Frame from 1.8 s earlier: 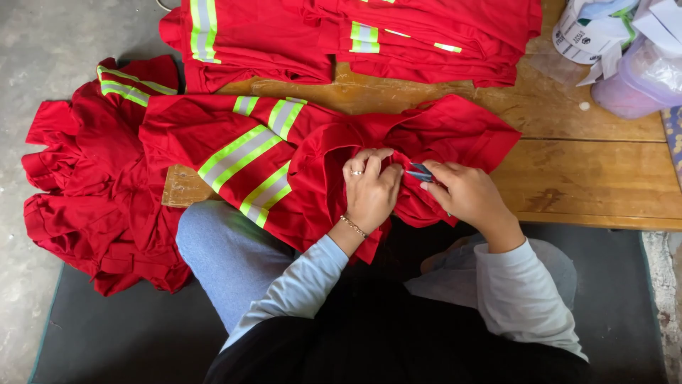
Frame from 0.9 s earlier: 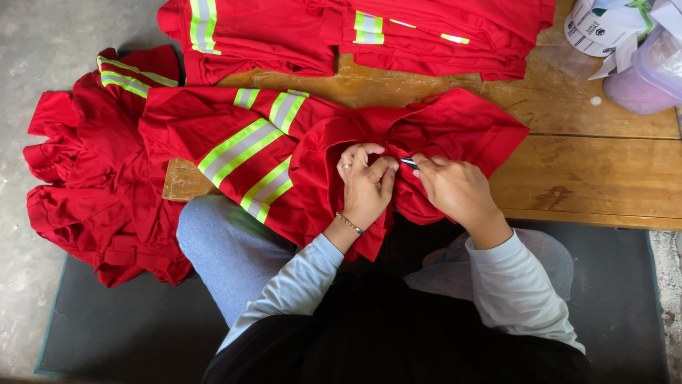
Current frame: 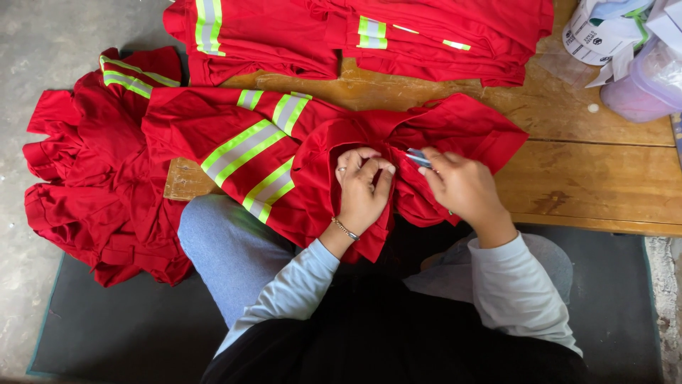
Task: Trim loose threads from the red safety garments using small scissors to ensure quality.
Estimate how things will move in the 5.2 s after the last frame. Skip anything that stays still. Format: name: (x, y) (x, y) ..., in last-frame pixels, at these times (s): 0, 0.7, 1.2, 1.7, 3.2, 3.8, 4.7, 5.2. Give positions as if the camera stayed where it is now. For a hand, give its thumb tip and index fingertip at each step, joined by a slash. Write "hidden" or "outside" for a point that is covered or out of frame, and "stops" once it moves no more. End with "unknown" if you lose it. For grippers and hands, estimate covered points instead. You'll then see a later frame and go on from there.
small thread snips: (421, 159) (426, 162) (481, 134) (461, 153) (398, 194) (433, 182) (445, 136) (433, 142)
left hand: (391, 169)/(388, 172) (403, 162)/(402, 153) (394, 153)/(394, 149) (382, 175)/(383, 158) (361, 198)/(355, 176) (390, 219)/(386, 202) (384, 200)/(393, 180) (384, 200)/(392, 178)
right hand: (426, 170)/(424, 152) (416, 169)/(421, 164) (463, 148)/(462, 145) (441, 165)/(440, 163) (397, 200)/(402, 197) (416, 198)/(416, 188) (426, 121)/(433, 114) (409, 141)/(431, 113)

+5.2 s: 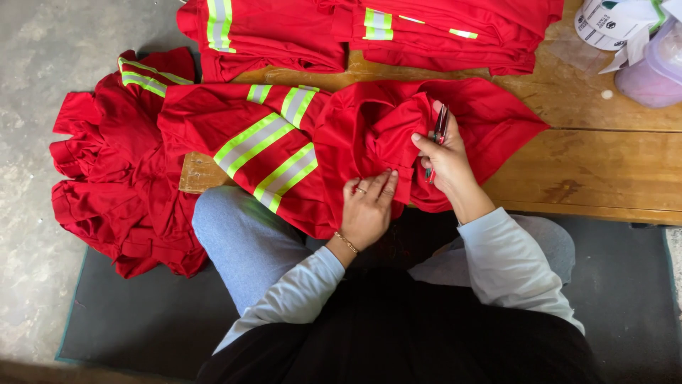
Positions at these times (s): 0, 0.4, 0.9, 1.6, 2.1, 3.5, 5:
small thread snips: (438, 137) (417, 163) (416, 168) (435, 166) (428, 168) (443, 140) (454, 129)
red safety garment with reflective stripes: (348, 150) (349, 150) (347, 154) (344, 161) (353, 165) (347, 176) (352, 173)
left hand: (388, 196)/(397, 173) (392, 177)/(395, 160) (396, 177)/(395, 172) (368, 175)/(367, 181) (370, 125)/(375, 100) (327, 153)/(333, 160) (378, 172)/(385, 159)
right hand: (414, 136)/(436, 107) (399, 175)/(424, 124) (405, 176)/(415, 127) (420, 174)/(427, 138) (409, 174)/(415, 146) (430, 140)/(439, 106) (439, 131)/(456, 117)

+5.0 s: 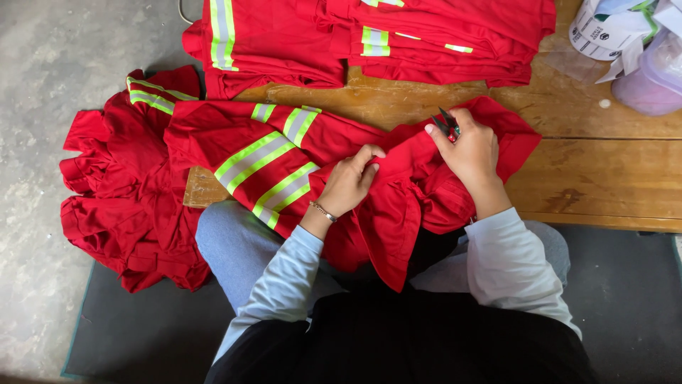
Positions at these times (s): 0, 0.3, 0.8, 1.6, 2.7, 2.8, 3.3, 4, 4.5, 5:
small thread snips: (449, 126) (412, 152) (403, 161) (394, 160) (399, 167) (399, 169) (387, 167) (381, 163) (405, 161) (385, 171)
left hand: (376, 168)/(383, 156) (376, 167)/(389, 163) (381, 167)/(377, 143) (386, 169)/(382, 154) (380, 158)/(375, 147) (378, 161)/(377, 148) (364, 155)/(361, 153) (369, 165)/(365, 166) (362, 201)/(341, 178) (365, 211)/(345, 168)
right hand: (434, 128)/(450, 115) (413, 165)/(408, 136) (406, 170)/(396, 153) (400, 169)/(392, 157) (396, 179)/(395, 155) (399, 181)/(395, 157) (391, 180)/(386, 158) (387, 173)/(378, 159) (385, 179)/(393, 132) (387, 170)/(378, 146)

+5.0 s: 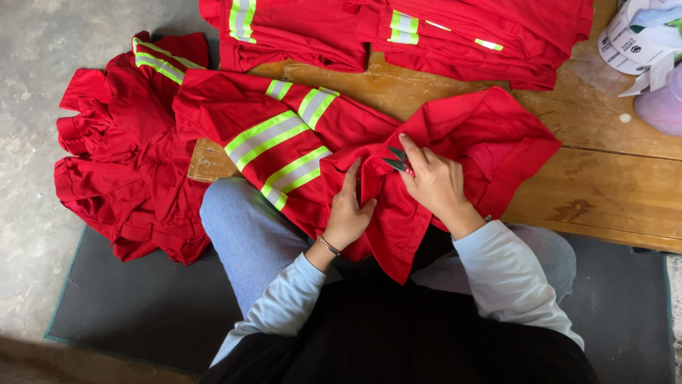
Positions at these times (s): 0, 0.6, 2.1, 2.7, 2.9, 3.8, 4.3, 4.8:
small thread snips: (402, 163) (448, 129) (418, 164) (393, 210) (383, 187) (379, 185) (372, 182) (366, 181)
left hand: (377, 201)/(360, 156) (367, 187)/(367, 179) (367, 189)/(356, 154) (361, 186)/(341, 166) (351, 176)/(349, 176) (338, 175)/(342, 177) (345, 173)/(347, 178) (346, 174)/(344, 177)
right hand: (403, 162)/(399, 137) (448, 131)/(448, 126) (403, 171)/(408, 174) (377, 230)/(379, 216) (377, 194)/(376, 179) (378, 197)/(389, 184) (375, 192)/(387, 186) (373, 193)/(383, 185)

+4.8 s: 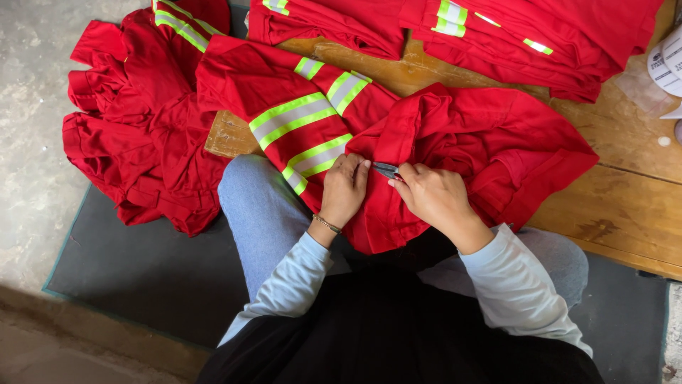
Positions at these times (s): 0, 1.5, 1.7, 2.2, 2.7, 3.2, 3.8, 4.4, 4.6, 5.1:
small thread snips: (390, 172) (418, 141) (415, 139) (461, 131) (416, 192) (436, 176) (430, 170) (426, 194) (427, 218) (413, 206)
left hand: (369, 161)/(366, 164) (379, 191)/(374, 201) (367, 184)/(360, 198) (402, 195)/(386, 172) (393, 190)/(398, 171) (387, 188)/(388, 163) (384, 201)/(369, 157) (381, 198)/(383, 167) (382, 200)/(381, 169) (383, 204)/(381, 168)
right hand: (396, 185)/(407, 177) (409, 157)/(424, 151) (413, 150)/(420, 146) (456, 127)/(465, 137) (400, 188)/(400, 175) (422, 181)/(421, 177) (416, 179)/(414, 183) (410, 214)/(413, 213) (411, 235)/(413, 233) (402, 218)/(403, 195)

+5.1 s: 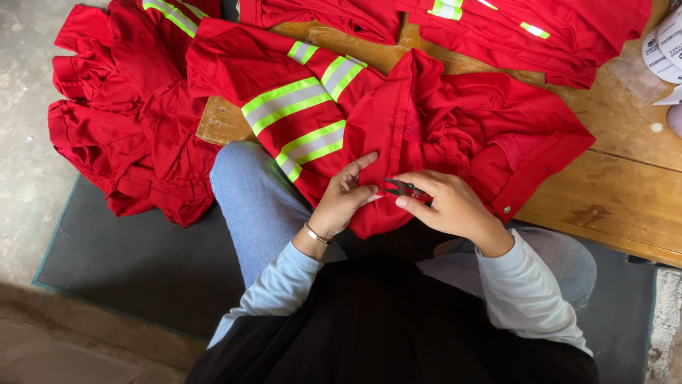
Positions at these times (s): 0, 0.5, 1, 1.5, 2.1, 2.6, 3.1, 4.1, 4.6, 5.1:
small thread snips: (406, 190) (403, 195) (407, 189) (415, 186) (410, 173) (410, 174) (394, 190) (407, 191) (432, 161) (409, 175)
left hand: (377, 189)/(374, 153) (378, 196)/(376, 149) (377, 194)/(376, 147) (376, 197)/(377, 159) (388, 188)/(387, 180) (385, 185)/(384, 184) (376, 182)/(375, 181) (375, 197)/(354, 206) (387, 169)/(390, 167) (383, 164)/(387, 150)
right hand: (395, 202)/(397, 179) (403, 203)/(410, 192) (405, 198)/(411, 188) (403, 188)/(417, 196) (404, 185)/(406, 192) (397, 184)/(400, 180) (395, 200)/(408, 195) (398, 210)/(415, 191) (423, 171)/(435, 151) (403, 187)/(415, 172)

